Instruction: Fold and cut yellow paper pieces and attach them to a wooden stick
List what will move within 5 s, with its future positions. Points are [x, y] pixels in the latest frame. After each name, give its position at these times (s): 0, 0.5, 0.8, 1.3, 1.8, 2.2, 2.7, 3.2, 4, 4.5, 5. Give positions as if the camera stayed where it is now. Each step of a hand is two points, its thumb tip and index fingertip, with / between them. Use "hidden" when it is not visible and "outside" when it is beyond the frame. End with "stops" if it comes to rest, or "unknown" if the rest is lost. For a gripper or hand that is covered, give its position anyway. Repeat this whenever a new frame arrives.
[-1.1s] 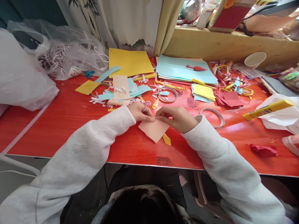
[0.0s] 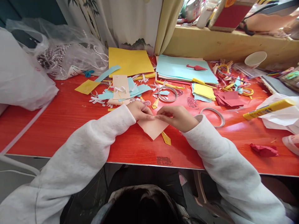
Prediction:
peach paper (sheet / rolled stick): [153, 126] [153, 126] [153, 126] [152, 126] [151, 123] [152, 123] [152, 123] [152, 121] stops

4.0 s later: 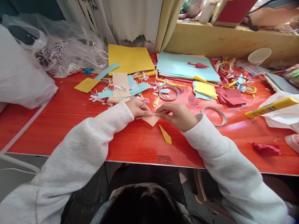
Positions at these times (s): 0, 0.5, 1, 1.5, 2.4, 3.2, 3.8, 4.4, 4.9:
peach paper (sheet / rolled stick): [152, 119] [151, 119] [152, 118] [153, 115] [158, 105] [157, 108] [173, 96] [204, 71] [204, 77]
thin tape roll: [168, 92] [168, 92] [168, 92] [168, 92] [168, 92] [168, 92] [168, 92] [170, 93] [183, 92]
left hand: [155, 114]/[151, 117] [155, 117]/[150, 119] [155, 115]/[152, 118] [156, 118]/[152, 120] [157, 105]/[154, 105] [156, 108]/[155, 110] [158, 89]/[159, 87] [172, 95]/[169, 96] [175, 80]/[172, 80]
right hand: [158, 114]/[157, 116] [158, 113]/[156, 115] [159, 113]/[157, 115] [158, 113]/[156, 115] [160, 105]/[159, 109] [160, 109]/[158, 112] [174, 98]/[176, 102] [203, 77]/[199, 80] [206, 87]/[196, 93]

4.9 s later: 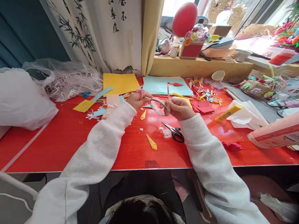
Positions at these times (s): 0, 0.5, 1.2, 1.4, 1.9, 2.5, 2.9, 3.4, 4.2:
peach paper (sheet / rolled stick): [169, 97] [162, 97] [158, 102] [158, 97] [162, 96] [157, 101] [159, 98] [165, 97] [154, 105]
thin tape roll: [159, 107] [159, 107] [158, 109] [157, 112] [157, 113] [160, 108] [158, 113] [165, 119] [160, 118]
left hand: [153, 99]/[152, 99] [159, 102]/[159, 101] [157, 101]/[154, 102] [157, 101]/[155, 105] [161, 98]/[155, 106] [158, 104]/[157, 103] [164, 102]/[159, 107] [146, 91]/[143, 91] [152, 106]/[151, 107]
right hand: [170, 104]/[167, 107] [164, 104]/[161, 107] [160, 105]/[159, 108] [161, 105]/[161, 107] [163, 105]/[161, 107] [160, 104]/[159, 107] [162, 105]/[160, 107] [165, 98]/[166, 102] [157, 107]/[156, 107]

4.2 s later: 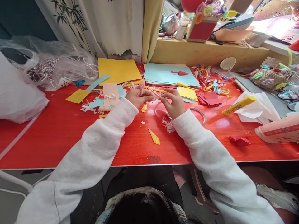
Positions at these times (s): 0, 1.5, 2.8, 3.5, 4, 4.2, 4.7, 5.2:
thin tape roll: [163, 111] [158, 113] [157, 115] [156, 115] [159, 108] stops

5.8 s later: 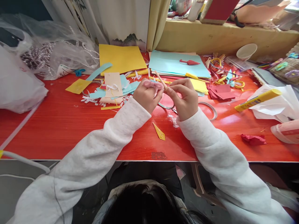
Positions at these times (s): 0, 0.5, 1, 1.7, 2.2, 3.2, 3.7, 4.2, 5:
peach paper (sheet / rolled stick): [162, 82] [162, 82] [161, 82] [167, 79] [164, 83] [162, 92] [159, 96] [161, 95] [142, 73]
thin tape roll: [166, 100] [166, 100] [165, 100] [153, 115] [153, 115] [153, 115] [153, 115] [153, 115] [156, 119]
left hand: [164, 88]/[163, 91] [164, 89]/[163, 89] [161, 90]/[164, 89] [143, 81]/[137, 86] [143, 80]/[150, 62] [160, 91]/[158, 94] [160, 95]/[157, 99] [158, 97]/[156, 97] [141, 74]/[142, 76]
right hand: [166, 89]/[166, 92] [166, 90]/[165, 93] [166, 90]/[165, 92] [171, 85]/[169, 89] [168, 84]/[168, 93] [165, 90]/[162, 99] [162, 96]/[160, 100] [166, 93]/[163, 96] [161, 108]/[161, 108]

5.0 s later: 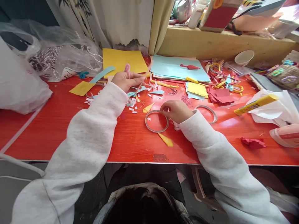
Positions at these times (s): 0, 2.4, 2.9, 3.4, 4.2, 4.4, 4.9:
peach paper (sheet / rolled stick): [144, 78] hidden [151, 105] [153, 102] [157, 93] [158, 99] [157, 109]
thin tape roll: [157, 121] [190, 102] stops
kite-shaped folded yellow paper: [166, 140] hidden [153, 117] [150, 117] [144, 119] stops

